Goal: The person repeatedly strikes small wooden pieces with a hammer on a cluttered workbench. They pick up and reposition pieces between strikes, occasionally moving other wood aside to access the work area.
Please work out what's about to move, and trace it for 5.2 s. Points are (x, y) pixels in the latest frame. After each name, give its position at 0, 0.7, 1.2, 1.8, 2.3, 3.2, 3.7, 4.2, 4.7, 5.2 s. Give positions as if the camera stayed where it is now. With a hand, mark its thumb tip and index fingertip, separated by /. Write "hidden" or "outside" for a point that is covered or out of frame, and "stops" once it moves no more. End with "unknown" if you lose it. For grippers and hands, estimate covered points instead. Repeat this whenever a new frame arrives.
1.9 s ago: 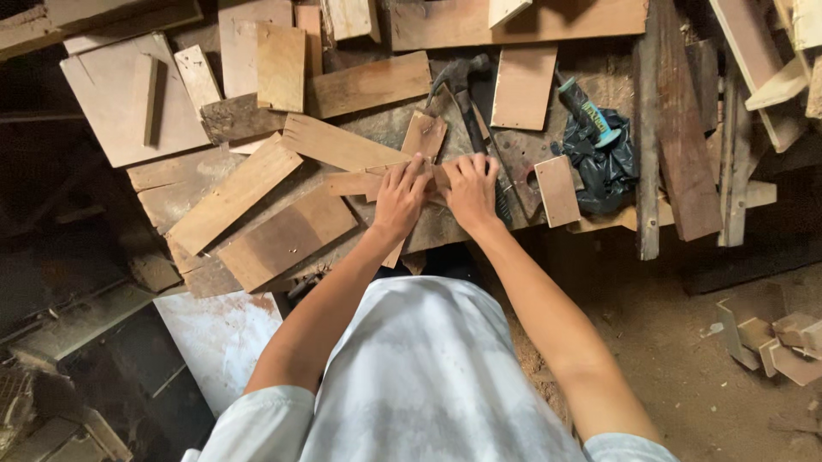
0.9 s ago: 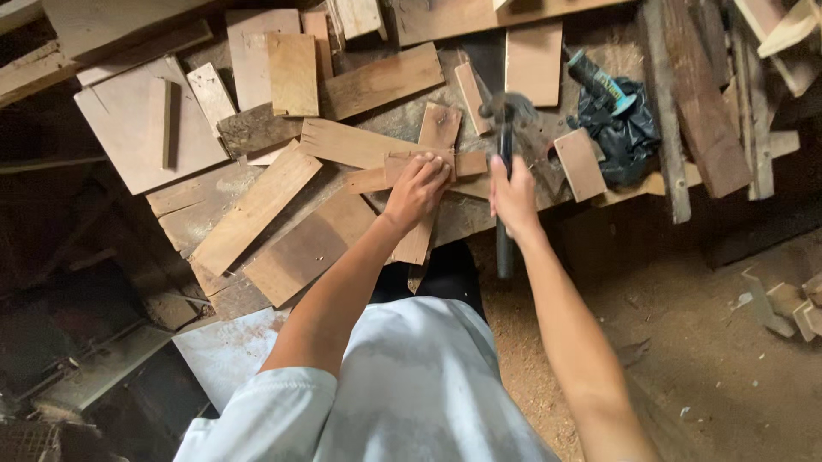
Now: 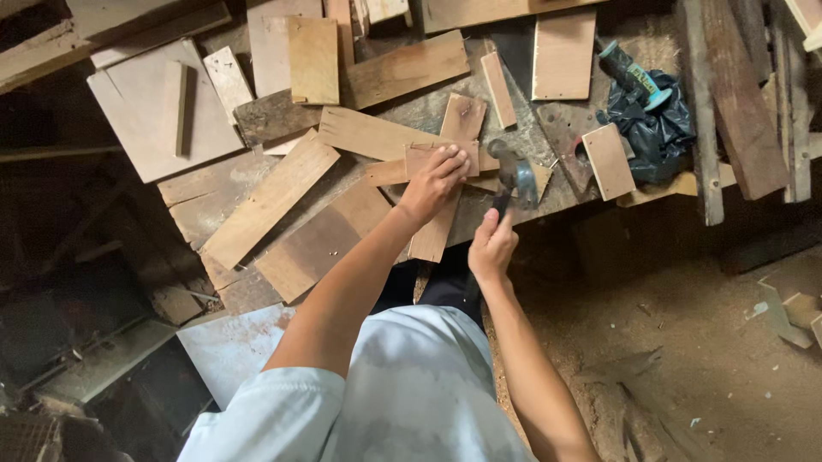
claw hammer with black handle: (501, 205) (488, 196) (509, 185) (508, 192) (497, 187) (488, 191) (519, 178) (491, 158) (525, 132) (514, 169)
small rectangular wooden block: (442, 159) (440, 159) (442, 155) (442, 154) (445, 155) (447, 150) (450, 146) (447, 150) (458, 118) (463, 148)
left hand: (458, 178)/(467, 159) (457, 181)/(464, 162) (454, 181)/(465, 163) (451, 179)/(466, 156) (455, 177)/(469, 156) (460, 180)/(471, 160) (456, 178)/(471, 157) (460, 183)/(469, 162) (462, 150)/(456, 118) (442, 123)/(437, 107)
right hand: (490, 206)/(488, 210) (482, 196)/(484, 205) (497, 191)/(498, 189) (498, 200)/(505, 190) (488, 187)/(490, 195) (480, 187)/(491, 187) (509, 182)/(509, 189) (463, 165)/(491, 143) (474, 145)/(509, 135) (462, 175)/(498, 168)

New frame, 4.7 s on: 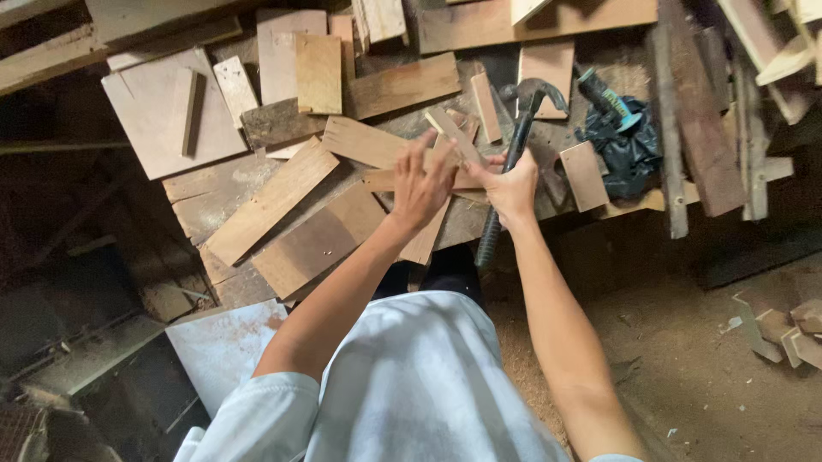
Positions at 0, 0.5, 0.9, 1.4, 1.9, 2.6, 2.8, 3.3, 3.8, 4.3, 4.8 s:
claw hammer with black handle: (514, 154) (502, 187) (504, 222) (496, 232) (493, 237) (495, 234) (498, 231) (526, 222) (528, 220) (534, 201) (534, 195)
small rectangular wooden block: (453, 139) (456, 167) (456, 195) (454, 201) (458, 194) (461, 190) (465, 186) (478, 187) (476, 185) (472, 177) (472, 173)
left hand: (455, 168)/(452, 139) (438, 143)/(434, 128) (450, 171)/(454, 157) (459, 193)/(462, 166) (462, 185)/(457, 160) (469, 202)/(443, 170) (474, 194)/(449, 162) (495, 210)/(463, 155) (490, 196)/(456, 152) (484, 193)/(459, 156) (480, 197)/(463, 157)
right hand: (467, 164)/(499, 156) (455, 191)/(488, 186) (479, 217)/(490, 222) (479, 230)/(482, 235) (484, 229)/(479, 246) (489, 229)/(482, 241) (492, 226)/(486, 242) (516, 216)/(514, 231) (527, 214)/(520, 227) (533, 191)/(526, 208) (524, 190)/(526, 206)

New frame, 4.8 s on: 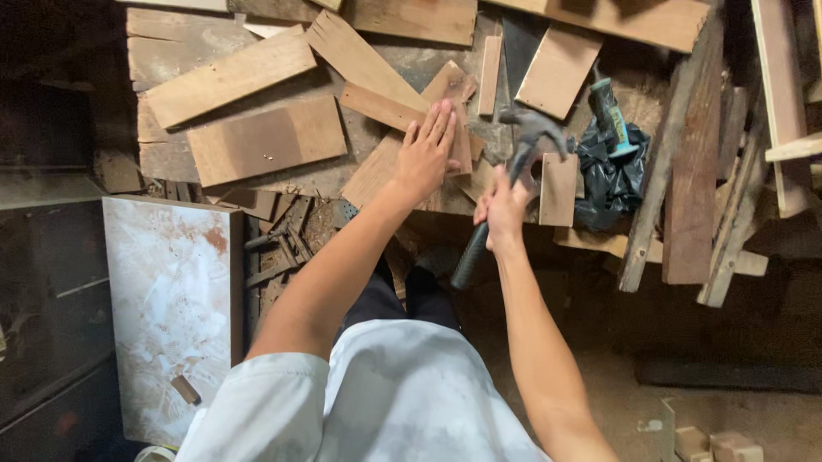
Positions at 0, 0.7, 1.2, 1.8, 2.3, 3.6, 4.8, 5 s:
claw hammer with black handle: (510, 177) (492, 179) (503, 180) (492, 171) (505, 174) (499, 108) (507, 106) (509, 110)
small rectangular wooden block: (455, 139) (452, 140) (455, 139) (458, 142) (457, 139) (466, 141) (468, 134) (471, 131)
left hand: (455, 170)/(450, 115) (454, 165)/(449, 114) (458, 163)/(451, 114) (461, 164)/(453, 114) (460, 164)/(453, 114) (470, 162)/(459, 115) (470, 165)/(465, 122) (467, 164)/(467, 121)
right hand: (501, 167)/(497, 188) (478, 175)/(481, 188) (486, 175)/(487, 182) (481, 169)/(490, 176) (489, 182)/(501, 166) (487, 118)/(517, 140) (489, 108)/(521, 105) (493, 118)/(525, 117)

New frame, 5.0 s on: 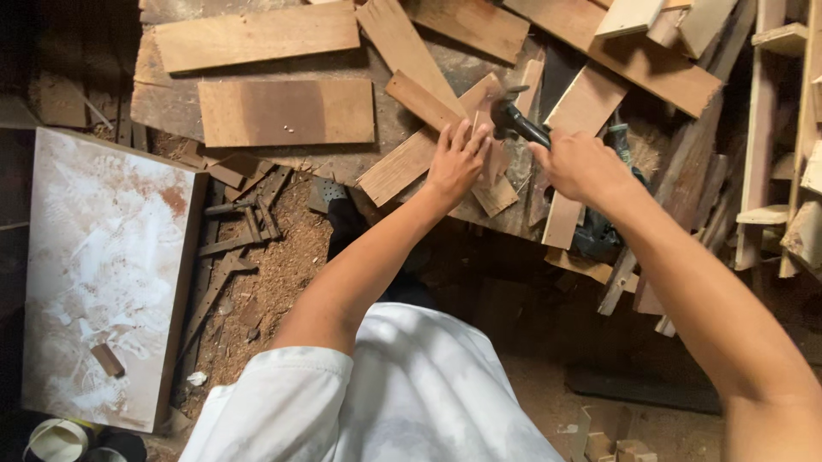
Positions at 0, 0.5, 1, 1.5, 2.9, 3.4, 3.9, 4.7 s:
claw hammer with black handle: (548, 144) (553, 158) (576, 173) (541, 196) (537, 207) (533, 218) (528, 226) (527, 225)
small rectangular wooden block: (489, 146) (490, 151) (490, 150) (479, 154) (494, 174) (488, 176) (479, 181) (481, 181)
left hand: (479, 177)/(488, 136) (478, 179)/(491, 139) (476, 177)/(494, 139) (467, 187)/(482, 143) (483, 196)/(497, 151) (469, 220)/(490, 157) (459, 217)/(488, 164) (456, 216)/(489, 168)
right hand: (533, 148)/(559, 153) (534, 159)/(558, 162) (559, 172)/(562, 191) (530, 194)/(528, 206) (533, 199)/(531, 205) (531, 213)/(515, 224) (527, 219)/(510, 233) (524, 219)/(507, 232)

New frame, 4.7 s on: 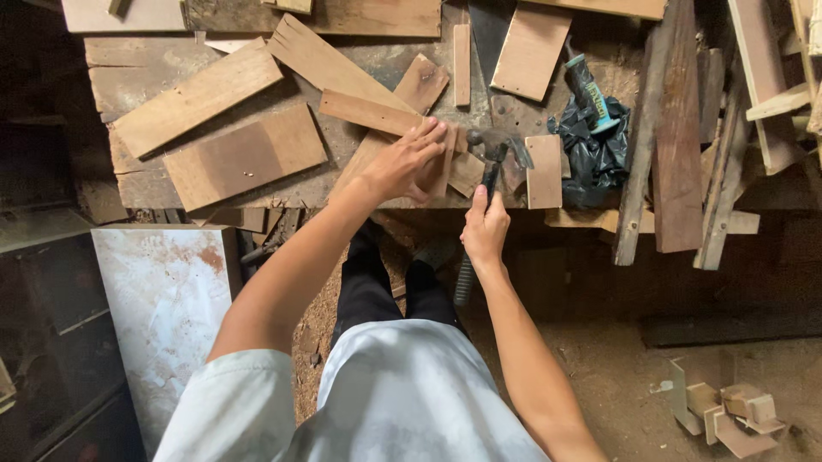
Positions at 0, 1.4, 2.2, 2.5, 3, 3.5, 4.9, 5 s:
claw hammer with black handle: (487, 190) (485, 176) (495, 188) (485, 169) (467, 163) (487, 163) (492, 177) (485, 176)
small rectangular wooden block: (437, 160) (435, 148) (423, 140) (437, 143) (438, 148) (436, 146) (419, 119) (418, 117)
left hand: (423, 202)/(439, 145) (438, 191)/(440, 123) (437, 181)/(424, 122) (454, 184)/(438, 127) (454, 187)/(440, 129) (450, 190)/(435, 126) (420, 156)/(418, 123) (416, 148)/(416, 116)
right hand: (480, 184)/(472, 203) (489, 164)/(470, 180) (490, 175)/(487, 193) (477, 161)/(476, 181) (464, 154)/(465, 164) (476, 152)/(471, 159) (485, 170)/(482, 176) (476, 173)/(484, 168)

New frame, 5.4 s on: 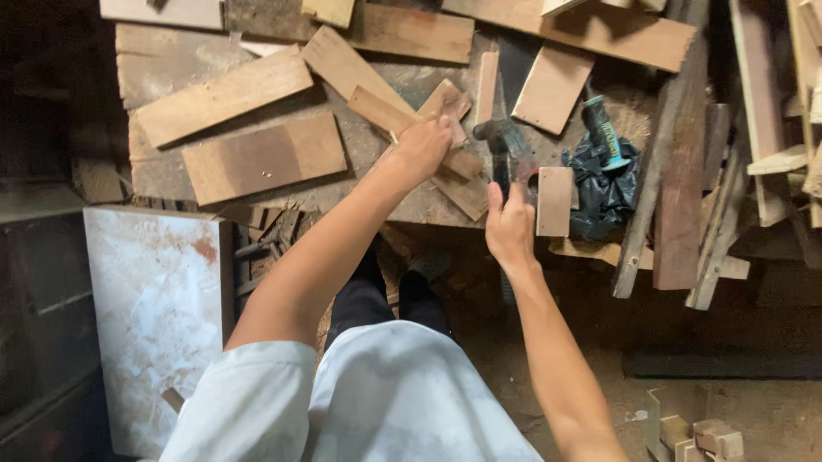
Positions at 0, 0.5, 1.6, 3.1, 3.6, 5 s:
claw hammer with black handle: (502, 186) (495, 185) (496, 194) (492, 195) (483, 216) (493, 213)
left hand: (438, 143)/(440, 138) (434, 148)/(438, 129) (429, 161)/(440, 145) (442, 184)/(436, 120) (436, 163)/(432, 93) (441, 156)/(446, 92)
right hand: (494, 187)/(503, 181) (486, 187)/(495, 196) (489, 195)/(487, 202) (484, 193)/(488, 209) (470, 212)/(481, 208) (476, 210)/(487, 200)

